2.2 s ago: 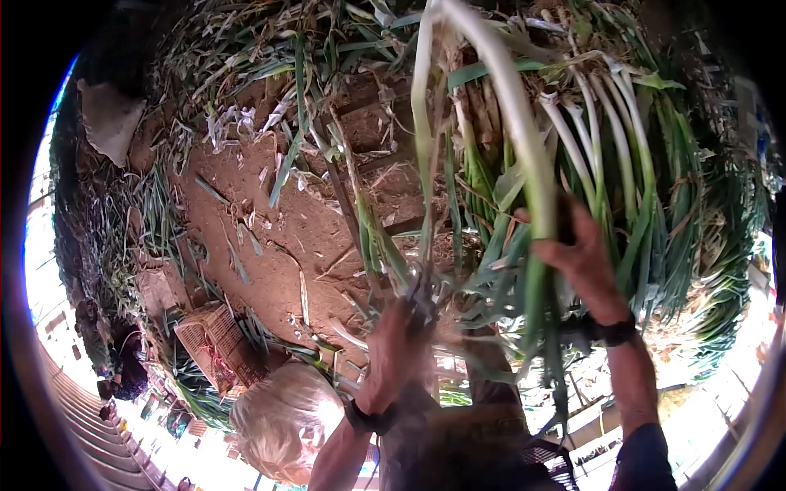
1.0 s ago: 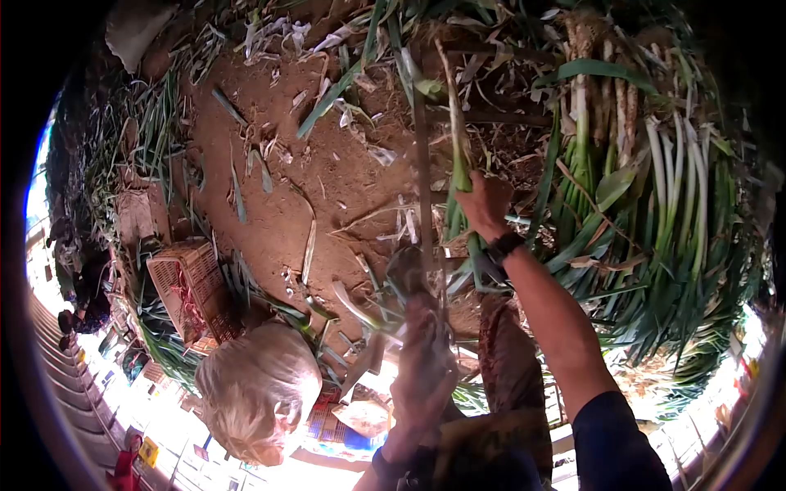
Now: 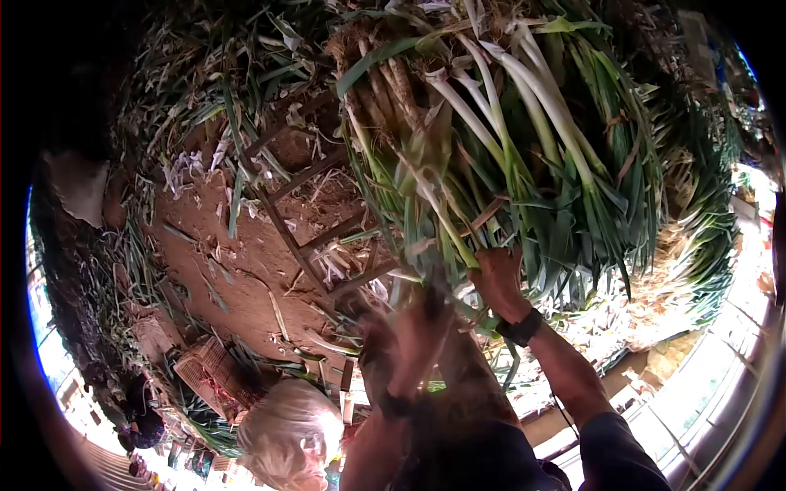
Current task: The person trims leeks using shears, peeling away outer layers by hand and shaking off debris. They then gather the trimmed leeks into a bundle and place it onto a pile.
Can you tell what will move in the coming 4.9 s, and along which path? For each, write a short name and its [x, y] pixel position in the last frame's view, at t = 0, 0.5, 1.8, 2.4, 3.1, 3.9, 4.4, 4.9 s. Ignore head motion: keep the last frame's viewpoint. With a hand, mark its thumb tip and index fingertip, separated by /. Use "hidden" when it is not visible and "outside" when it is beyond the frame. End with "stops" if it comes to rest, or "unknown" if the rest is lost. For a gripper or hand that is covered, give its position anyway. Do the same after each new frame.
hand-held trimming tool (shears): [434, 295] [424, 259] [416, 197] [415, 136] [425, 152] hidden hidden hidden
single leek: [451, 230] [461, 217] [590, 99] [596, 106] hidden hidden hidden hidden
bundle of trimmed leeks: [538, 150] [538, 150] [538, 150] [538, 150] [533, 135] [546, 137] [546, 122] [529, 200]
left hand: [447, 298]/[435, 295] [443, 258]/[427, 260] [429, 207]/[406, 173] [435, 133]/[417, 110] [507, 159]/[477, 157] [545, 146]/[524, 140] [557, 129]/[535, 126] [513, 256]/[508, 243]
right hand: [471, 270]/[478, 258] [473, 266]/[483, 260] [573, 185]/[577, 173] [586, 165]/[593, 144] [560, 147]/[562, 125] [569, 164]/[554, 118] [563, 142]/[550, 113] [581, 244]/[560, 181]

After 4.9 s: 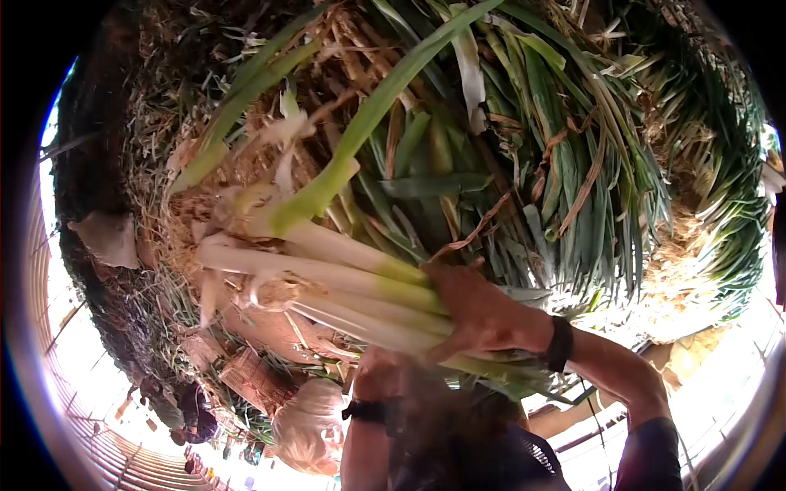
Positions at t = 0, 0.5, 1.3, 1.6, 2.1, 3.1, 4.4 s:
bundle of trimmed leeks: [387, 301] [591, 458] outside outside outside outside outside
left hand: [374, 349]/[387, 327] outside/[596, 454] outside outside/[257, 477] outside outside/[595, 483] unknown
right hand: [433, 351]/[429, 272] outside/[581, 444] outside outside outside outside outside

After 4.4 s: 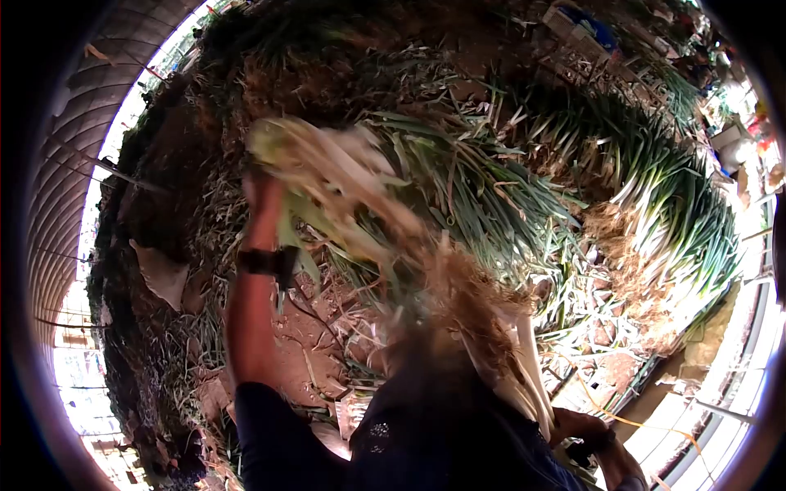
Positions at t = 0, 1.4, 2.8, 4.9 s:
bundle of trimmed leeks: [522, 374] [436, 393] [472, 405] [508, 365]
left hand: [288, 160]/[289, 163] [305, 177]/[308, 181] [353, 212]/[363, 194] [519, 356]/[543, 352]
right hand: [540, 446]/[533, 420] [394, 440]/[420, 400] [383, 425]/[413, 396] [547, 391]/[546, 339]

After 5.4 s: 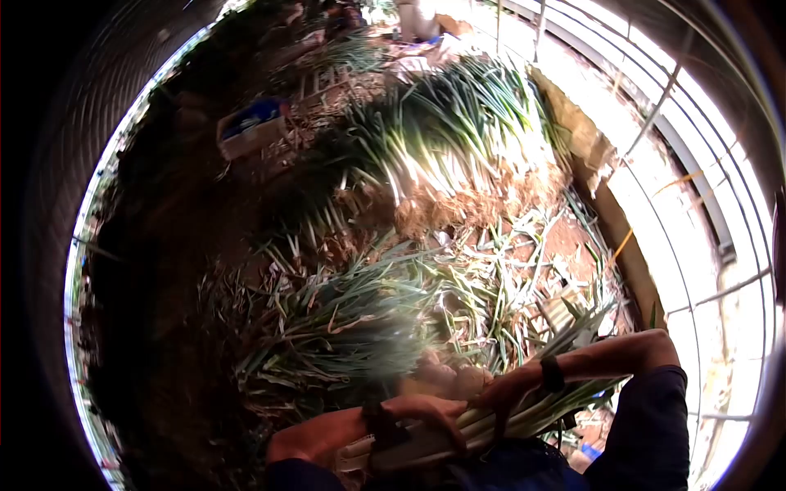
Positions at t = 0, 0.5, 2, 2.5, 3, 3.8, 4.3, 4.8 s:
bundle of trimmed leeks: [473, 430] [442, 391] [426, 129] hidden hidden hidden hidden hidden
pair of peeled leeks: hidden hidden hidden hidden hidden [302, 329] [298, 338] [309, 400]
left hand: [456, 434]/[470, 420] [416, 398]/[434, 378] [410, 261]/[400, 261] [446, 348]/[444, 353] [420, 385]/[425, 389] [413, 345]/[414, 350] [429, 345]/[432, 349] [318, 394]/[328, 396]
right hand: [493, 427]/[447, 407] [506, 434]/[509, 437] [505, 217]/[501, 221] [504, 194]/[498, 193] [436, 259]/[433, 255] [314, 336]/[306, 323] [307, 341]/[307, 331] [339, 403]/[343, 398]

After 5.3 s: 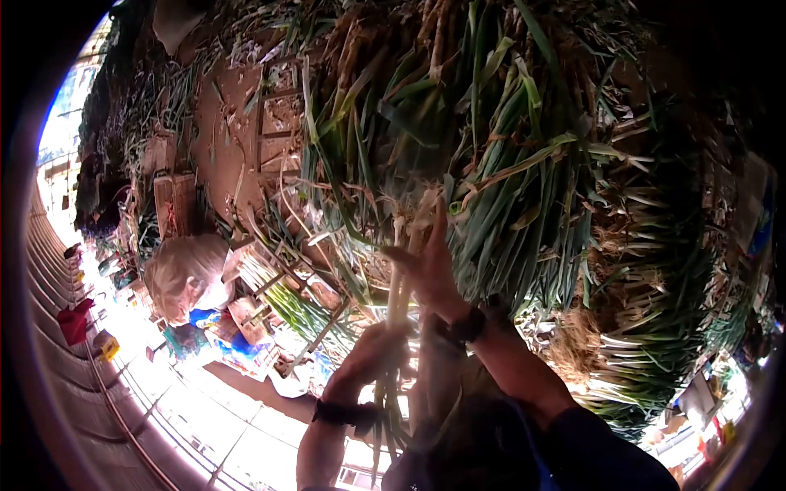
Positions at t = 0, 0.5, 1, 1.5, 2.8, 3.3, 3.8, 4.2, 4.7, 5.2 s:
pair of peeled leeks: [399, 307] [385, 362] [354, 353] [310, 310] [263, 308] [273, 276] [261, 268] [261, 268] hidden hidden
yellow hose: hidden hidden hidden hidden [285, 257] [293, 244] [294, 239] [295, 234] [295, 207] [294, 174]
left hand: [404, 323]/[409, 333] [389, 429]/[395, 402] [357, 378]/[377, 388] [338, 344]/[333, 328] [285, 317]/[281, 320] [294, 283]/[293, 285] [273, 287]/[271, 284] [276, 278]/[274, 274] [306, 271]/[300, 260] [260, 225]/[261, 216]
right hand: [382, 247]/[444, 190] [492, 148]/[493, 139] [404, 334]/[383, 306] [273, 278]/[278, 282] [302, 320]/[309, 323] [296, 313]/[300, 309] [293, 306]/[296, 302] [293, 301]/[295, 297] [283, 274]/[287, 268] [297, 252]/[298, 254]

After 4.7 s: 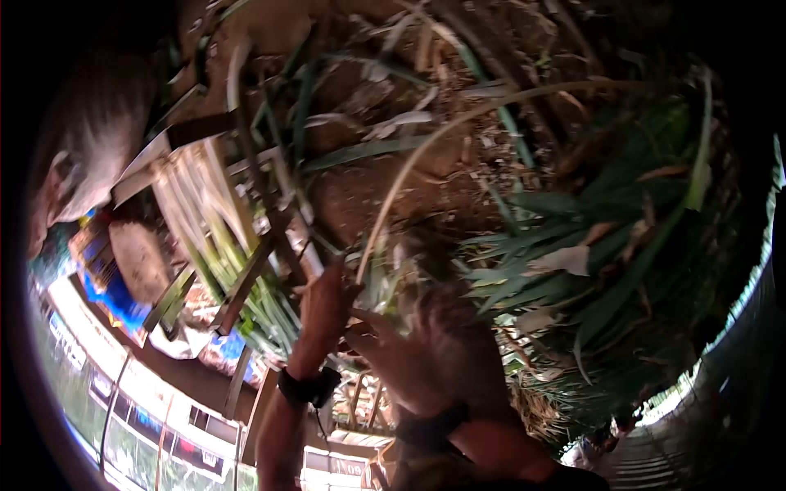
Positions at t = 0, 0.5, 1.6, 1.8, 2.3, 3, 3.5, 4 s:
hand-held trimming tool (shears): hidden hidden [673, 435] [662, 414] [680, 385] [701, 366] [712, 367] [676, 405]
handful of unpeeled leeks: hidden hidden hidden hidden [698, 348] [713, 323] [714, 299] [700, 351]
yellow hose: [424, 147] [634, 201] hidden hidden [651, 481] hidden hidden [690, 449]
left hand: [352, 291]/[341, 257] [609, 361]/[617, 318] [656, 453]/[660, 435] [644, 434]/[664, 412] [671, 398]/[684, 380] [686, 393]/[709, 360] [697, 395]/[721, 351] [656, 441]/[676, 413]
right hand: [348, 337]/[349, 308] [432, 312]/[408, 296] outside [618, 471]/[613, 467] [630, 415]/[627, 405] [706, 334]/[708, 328] [701, 318]/[705, 316] [676, 383]/[687, 372]

